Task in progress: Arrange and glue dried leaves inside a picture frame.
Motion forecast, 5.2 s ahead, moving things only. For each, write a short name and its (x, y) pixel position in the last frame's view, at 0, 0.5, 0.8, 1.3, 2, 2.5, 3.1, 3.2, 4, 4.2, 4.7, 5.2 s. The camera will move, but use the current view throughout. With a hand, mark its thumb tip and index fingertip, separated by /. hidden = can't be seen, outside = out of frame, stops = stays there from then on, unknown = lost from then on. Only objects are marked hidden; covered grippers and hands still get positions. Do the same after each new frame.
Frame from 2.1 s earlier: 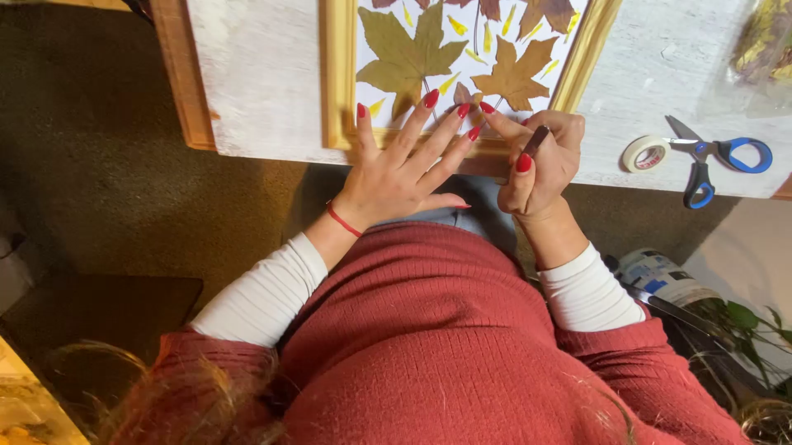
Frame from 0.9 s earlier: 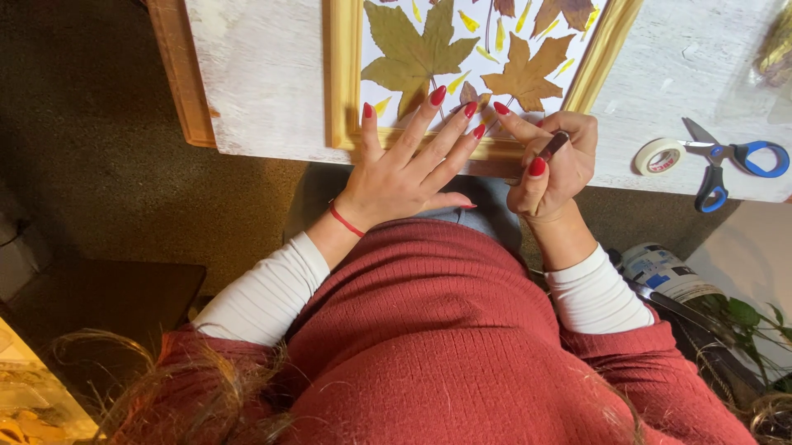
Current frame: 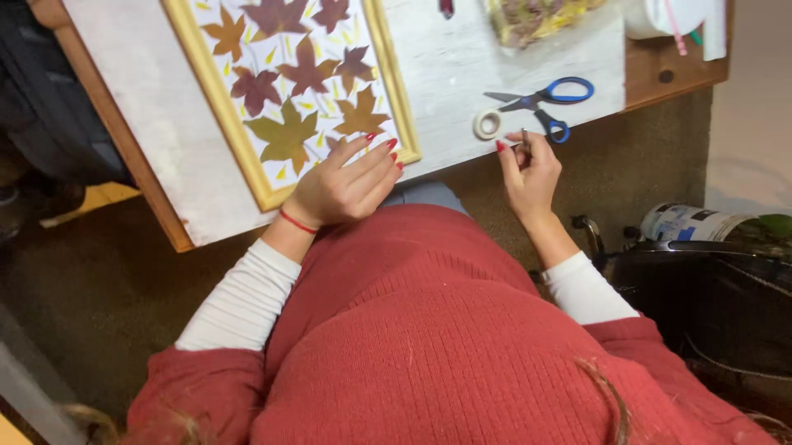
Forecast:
metal tweezers: (525, 143) (485, 118) (449, 96) (342, 28) (441, 129) (452, 94) (506, 70) (505, 70) (411, 80) (402, 86) (399, 88) (495, 38)
white tape roll: (488, 125) (480, 166) (414, 171) (270, 65) (370, 134) (359, 131) (323, 130) (291, 150) (362, 183) (362, 182) (360, 182) (329, 190)
small reddish-brown dried leaf: (347, 131) (347, 131) (347, 131) (347, 131) (347, 131) (347, 131) (347, 131) (347, 131) (347, 131) (347, 131) (351, 126) (436, 78)
left hand: (391, 174)/(393, 169) (451, 178)/(474, 157) (399, 195)/(401, 181) (287, 88)/(259, 63) (345, 144)/(345, 112) (355, 147)/(349, 105) (317, 140)/(312, 107) (288, 144)/(288, 123) (358, 170)/(352, 173) (358, 168)/(352, 172) (357, 169)/(351, 170) (314, 181)/(329, 162)
right hand: (503, 144)/(511, 137) (485, 175)/(481, 155) (430, 171)/(426, 136) (297, 49)/(299, 37) (390, 147)/(392, 108) (419, 114)/(405, 90) (476, 69)/(451, 79) (501, 59)/(462, 79) (400, 97)/(405, 86) (392, 99)/(396, 85) (387, 105)/(391, 91) (477, 52)/(485, 39)

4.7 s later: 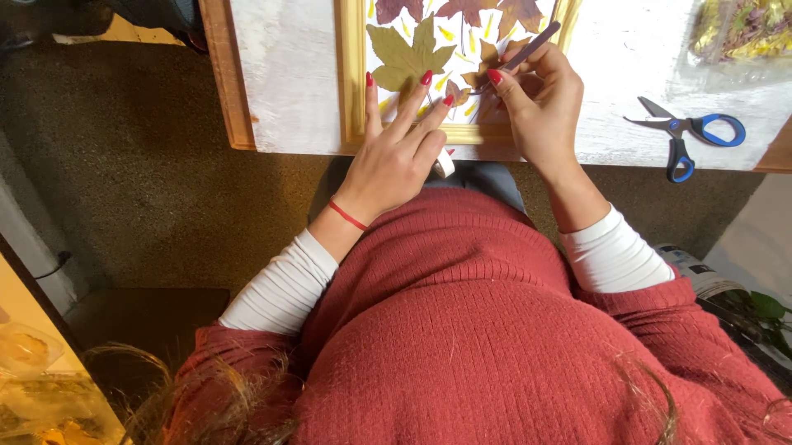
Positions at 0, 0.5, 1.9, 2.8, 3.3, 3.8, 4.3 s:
metal tweezers: (517, 58) (662, 29) (556, 230) (581, 256) (553, 276) (560, 273) (562, 268)
white tape roll: (443, 163) (416, 171) (485, 207) (499, 226) (498, 228) (490, 226) (487, 221)
small reddish-brown dried leaf: (457, 95) (575, 62) (593, 71) stops
left hand: (439, 143)/(430, 142) (395, 151)/(422, 135) (481, 197)/(497, 213) (496, 225)/(513, 231) (496, 222)/(503, 233) (497, 220)/(507, 232) (498, 213)/(499, 227)
right hand: (494, 74)/(506, 60) (630, 40)/(649, 27) (513, 221)/(516, 191) (532, 246)/(527, 213) (530, 242)/(525, 221) (524, 241)/(518, 219) (520, 239)/(512, 216)

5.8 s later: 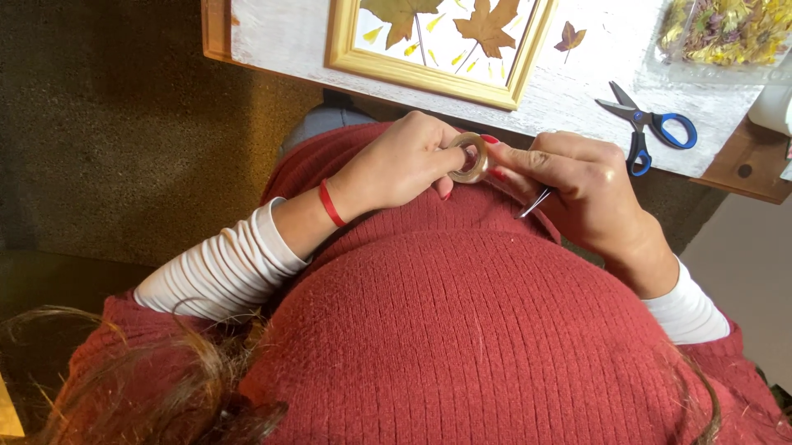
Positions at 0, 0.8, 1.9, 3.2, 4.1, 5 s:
metal tweezers: (540, 199) (547, 187) (556, 176) hidden hidden hidden
white tape roll: (467, 158) (468, 154) (497, 152) (514, 135) (531, 135) (508, 115)
left hand: (475, 150)/(457, 180) (476, 146)/(454, 180) (489, 191)/(518, 141) (517, 163)/(506, 146) (541, 176)/(566, 114) (514, 139)/(528, 93)
right hand: (503, 171)/(494, 144) (507, 166)/(495, 140) (518, 155)/(546, 145) (535, 145)/(547, 148) (550, 143)/(562, 153) (547, 103)/(547, 83)

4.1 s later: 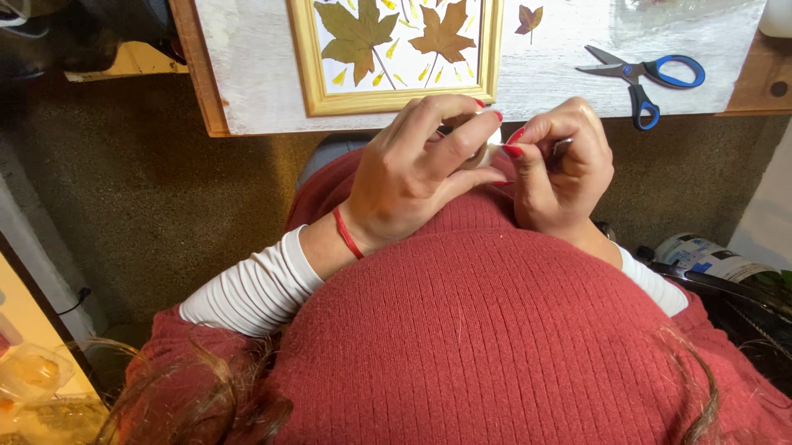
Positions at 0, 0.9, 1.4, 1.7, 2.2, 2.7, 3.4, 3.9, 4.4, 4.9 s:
white tape roll: (480, 140) (452, 127) (441, 125) (440, 120) (445, 114) (458, 116) (467, 127) (460, 126) (467, 123) (478, 96)
blue and black scissors: (639, 74) (639, 74) (637, 83) (639, 84) (645, 101) (590, 127) (570, 135) (569, 127) (577, 128) (637, 102)
left hand: (498, 177)/(492, 119) (467, 147)/(465, 102) (454, 149)/(451, 107) (464, 144)/(448, 93) (471, 141)/(452, 83) (486, 148)/(466, 92) (489, 159)/(479, 94) (484, 156)/(474, 93) (487, 153)/(481, 93) (491, 125)/(487, 47)
right hand: (506, 139)/(524, 145) (525, 85)/(516, 67) (635, 93)/(642, 63) (654, 123)/(664, 71) (645, 140)/(666, 83) (610, 184)/(608, 102) (590, 179)/(568, 100) (607, 175)/(575, 96) (614, 170)/(579, 96) (629, 163)/(644, 89)

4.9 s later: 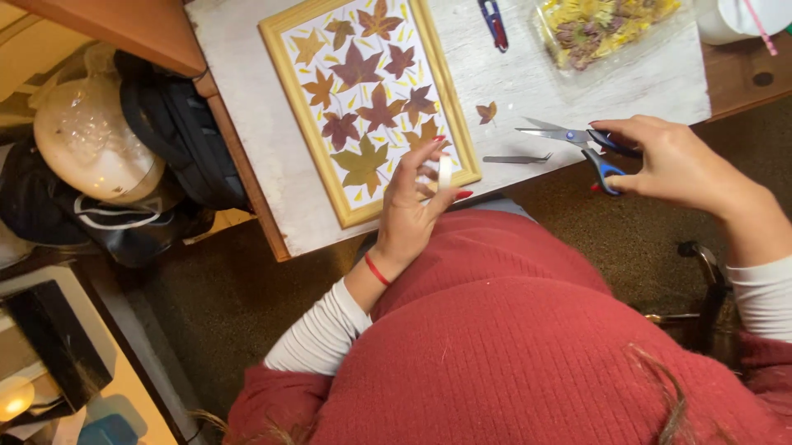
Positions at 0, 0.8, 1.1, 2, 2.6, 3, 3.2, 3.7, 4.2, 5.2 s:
white tape roll: (442, 173) (485, 74) (484, 64) stops
blue and black scissors: (585, 140) (620, 114) (605, 103) stops
left hand: (459, 190)/(438, 141) (501, 96)/(497, 36) (486, 97)/(495, 72) (451, 160)/(457, 127) (445, 164)/(452, 130) (443, 170)/(448, 134) (445, 164)/(448, 133) (439, 163)/(445, 133) (443, 166)/(453, 136) (434, 140)/(438, 141)
right hand: (605, 186)/(592, 127) (627, 144)/(625, 108) (614, 133)/(617, 114) (493, 142)/(474, 129) (492, 143)/(472, 135) (487, 140)/(470, 133) (482, 140)/(471, 133) (493, 138)/(480, 137) (495, 136)/(482, 135) (526, 170)/(534, 148)

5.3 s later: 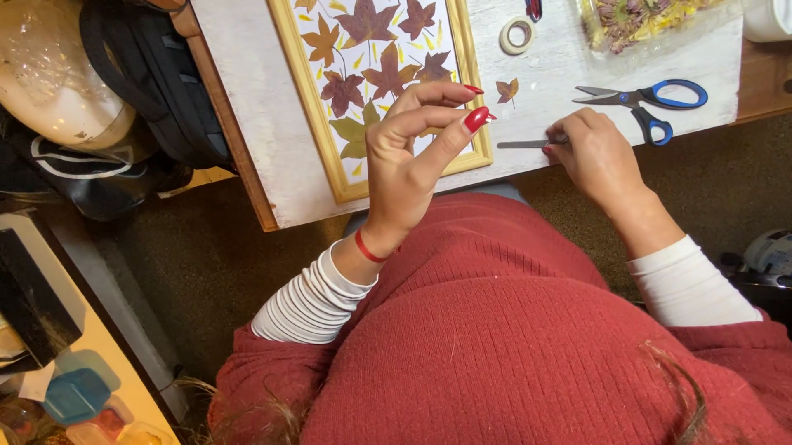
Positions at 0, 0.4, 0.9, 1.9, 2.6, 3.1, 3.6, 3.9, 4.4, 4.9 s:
metal tweezers: (530, 145) (527, 145) (594, 103) (614, 68) (624, 74) (631, 81) (628, 75) (591, 133) (602, 135) (571, 157)
small piece of tape: (491, 117) (469, 100) (481, 93) (518, 112) (529, 118) (525, 121) (497, 116) (505, 156) (506, 159) (501, 149)
left hand: (471, 124)/(477, 125) (448, 118)/(473, 113) (446, 123)/(472, 105) (518, 192)/(507, 116) (513, 209)/(519, 125) (480, 200)/(511, 136) (472, 151)/(486, 131) (486, 169)/(491, 145) (483, 180)/(491, 156) (485, 163)/(482, 150)
right hand: (547, 151)/(555, 134) (554, 149)/(555, 137) (569, 122)/(565, 106) (575, 94)/(601, 52) (581, 98)/(618, 63) (578, 106)/(619, 72) (580, 111)/(573, 91) (549, 169)/(523, 169) (535, 163)/(520, 162) (512, 155)/(514, 160)

